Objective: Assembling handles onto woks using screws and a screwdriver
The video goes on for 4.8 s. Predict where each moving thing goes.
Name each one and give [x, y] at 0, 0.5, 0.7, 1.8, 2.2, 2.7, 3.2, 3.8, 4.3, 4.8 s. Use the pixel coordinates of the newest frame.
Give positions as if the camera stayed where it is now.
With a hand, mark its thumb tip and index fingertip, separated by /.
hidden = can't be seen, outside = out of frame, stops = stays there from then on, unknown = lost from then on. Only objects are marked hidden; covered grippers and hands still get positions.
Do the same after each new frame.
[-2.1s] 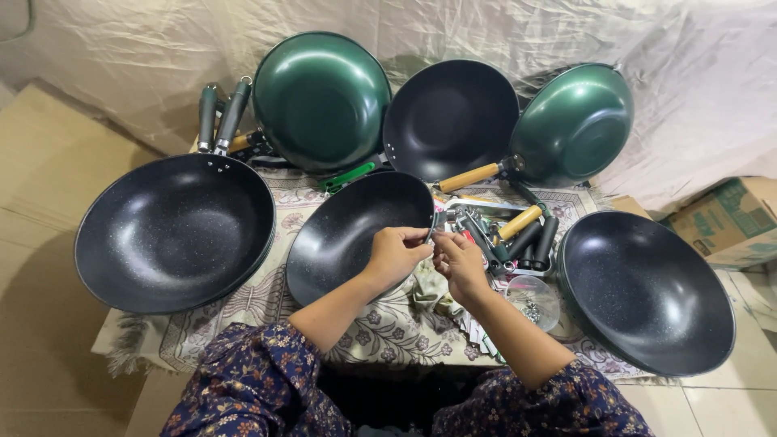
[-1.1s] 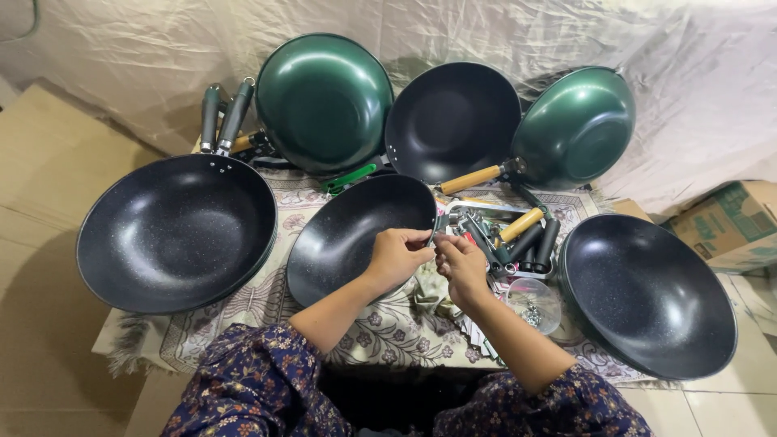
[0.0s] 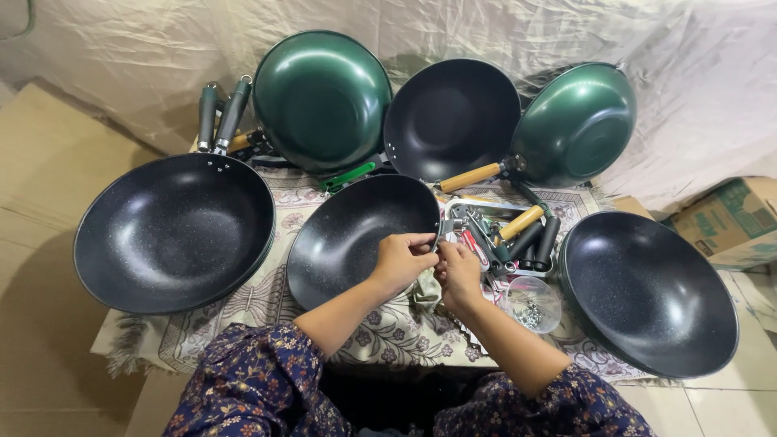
black wok with metal handle bracket: [361, 243] [359, 240] [361, 243] [373, 249] [378, 252] [373, 252] [374, 255] [377, 258] stops
left hand: [438, 259]/[432, 234] [437, 254]/[428, 232] [441, 257]/[431, 234] [455, 295]/[438, 234] [423, 256]/[423, 225] [336, 230]/[334, 196] [331, 237]/[326, 201] [323, 255]/[299, 219] [320, 252]/[298, 226] [327, 241]/[313, 209]
right hand: [439, 246]/[442, 251] [440, 239]/[439, 241] [440, 240]/[439, 244] [449, 259]/[452, 256] [456, 253]/[458, 250] [450, 247]/[450, 245] [435, 293]/[449, 301] [444, 289]/[450, 252] [453, 267]/[451, 236] [450, 285]/[453, 233]

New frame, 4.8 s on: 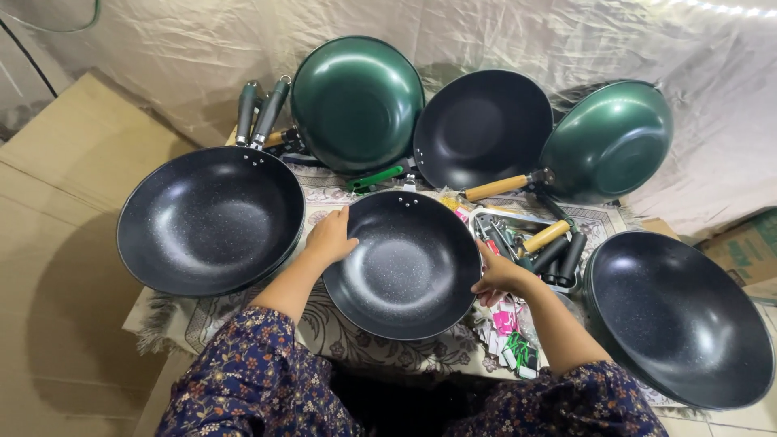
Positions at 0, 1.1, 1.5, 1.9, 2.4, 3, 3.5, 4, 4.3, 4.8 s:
red-handled screwdriver: [489, 245] [489, 245] [489, 245] [489, 245] [489, 245] [489, 245] [502, 245] [514, 244] [516, 229] [461, 222]
left hand: [356, 241]/[344, 208] [332, 233]/[331, 231] [330, 233]/[332, 233] [331, 234]/[332, 237] [335, 237]/[336, 237] [359, 223]/[360, 215] [525, 241]/[499, 232] [539, 238]/[498, 234] [549, 228]/[507, 219] [477, 225]/[453, 210]
right hand: [474, 294]/[479, 243] [480, 282]/[485, 242] [478, 275]/[477, 241] [481, 271]/[481, 239] [482, 271]/[482, 241] [510, 261]/[509, 244] [505, 268]/[508, 258] [506, 258]/[516, 248] [513, 258]/[527, 248] [455, 238]/[468, 229]

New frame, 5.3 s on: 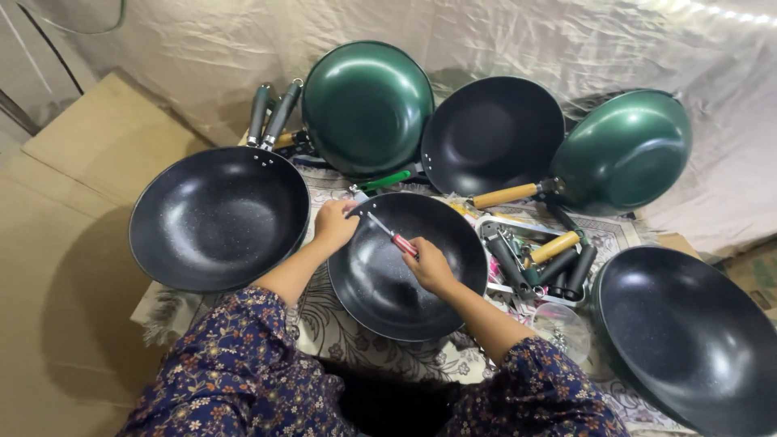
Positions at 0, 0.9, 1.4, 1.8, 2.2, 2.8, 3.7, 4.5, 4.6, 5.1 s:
red-handled screwdriver: [399, 242] [386, 239] [387, 239] [388, 239] [389, 238] [388, 230] stops
left hand: [354, 218]/[356, 205] [340, 226]/[349, 207] [339, 227]/[349, 209] [339, 226]/[350, 210] [338, 227]/[351, 210] [337, 230]/[352, 208] stops
right hand: [403, 255]/[408, 245] [388, 253]/[394, 243] [390, 253]/[396, 244] [389, 251]/[395, 242] [392, 251]/[398, 240] [412, 248]/[400, 231] [392, 238]/[397, 226] [399, 244]/[404, 232] stops

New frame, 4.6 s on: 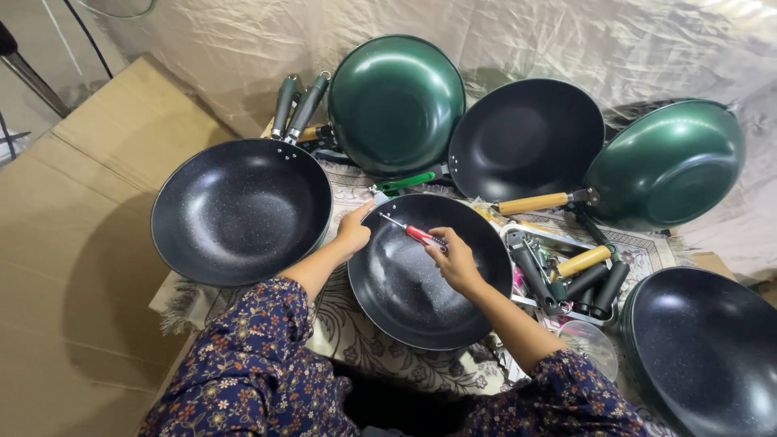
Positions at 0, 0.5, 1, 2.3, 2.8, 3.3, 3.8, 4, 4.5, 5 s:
left hand: [359, 234]/[373, 203] [359, 235]/[373, 205] [359, 234]/[372, 207] [378, 233]/[381, 219] stops
right hand: [427, 248]/[430, 234] [427, 254]/[432, 234] [425, 253]/[430, 234] [427, 249]/[429, 232] [426, 254]/[423, 232] [424, 241]/[431, 236] [430, 264]/[435, 243] [432, 255]/[435, 236] [435, 238]/[433, 238] [434, 252]/[439, 238]

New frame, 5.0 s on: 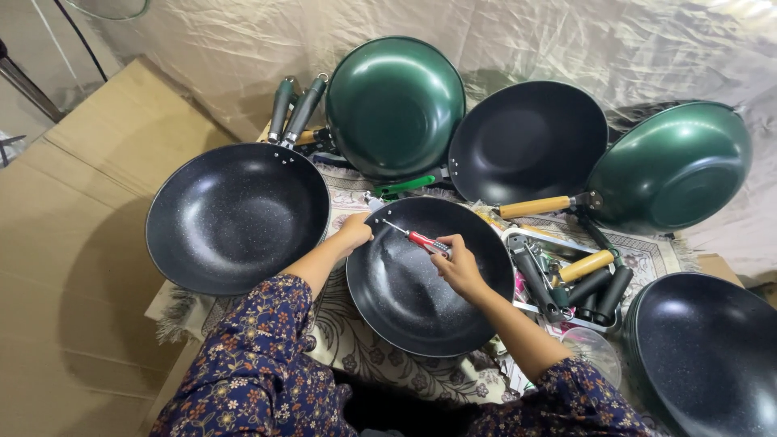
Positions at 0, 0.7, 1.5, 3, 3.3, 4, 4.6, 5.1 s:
right hand: [434, 257]/[439, 243] [429, 253]/[433, 246] [426, 259]/[434, 242] [429, 263]/[436, 243] [428, 259]/[433, 240] [431, 251]/[435, 233] stops

